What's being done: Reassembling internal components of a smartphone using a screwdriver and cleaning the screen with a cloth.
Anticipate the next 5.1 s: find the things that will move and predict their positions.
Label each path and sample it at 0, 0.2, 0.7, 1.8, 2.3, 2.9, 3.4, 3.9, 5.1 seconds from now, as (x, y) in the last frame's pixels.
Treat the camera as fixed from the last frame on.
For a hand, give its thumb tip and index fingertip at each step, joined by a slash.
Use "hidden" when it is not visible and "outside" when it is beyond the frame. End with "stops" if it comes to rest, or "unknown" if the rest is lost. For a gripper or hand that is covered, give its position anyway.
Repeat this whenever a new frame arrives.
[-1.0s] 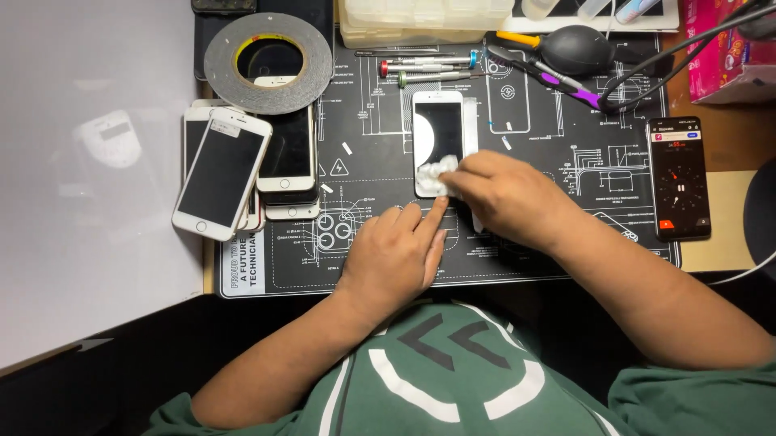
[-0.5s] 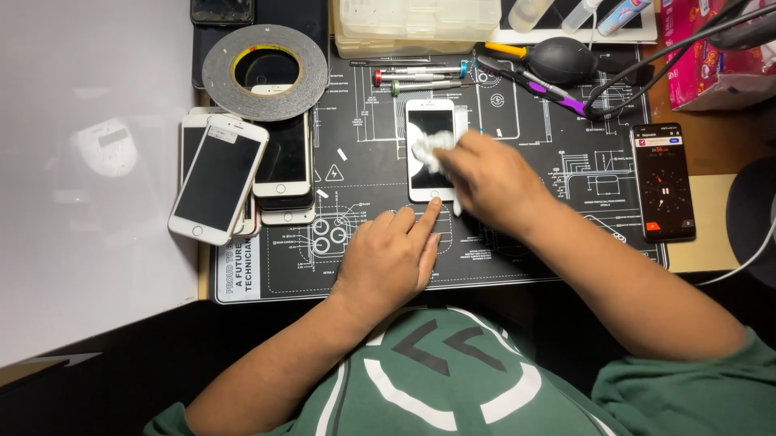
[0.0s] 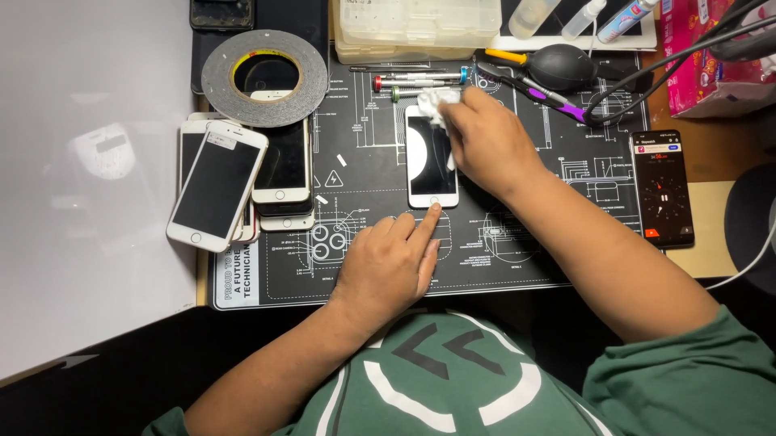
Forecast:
crumpled white cleaning cloth: (439, 108) (442, 124) (442, 143) (403, 110) (409, 158) (422, 188) (394, 167) (422, 112) (483, 156)
right hand: (452, 122)/(447, 118) (452, 141)/(452, 138) (453, 161)/(448, 158) (422, 121)/(417, 118) (434, 173)/(425, 168) (449, 195)/(436, 192) (419, 176)/(404, 170) (443, 128)/(435, 121) (563, 214)/(557, 196)

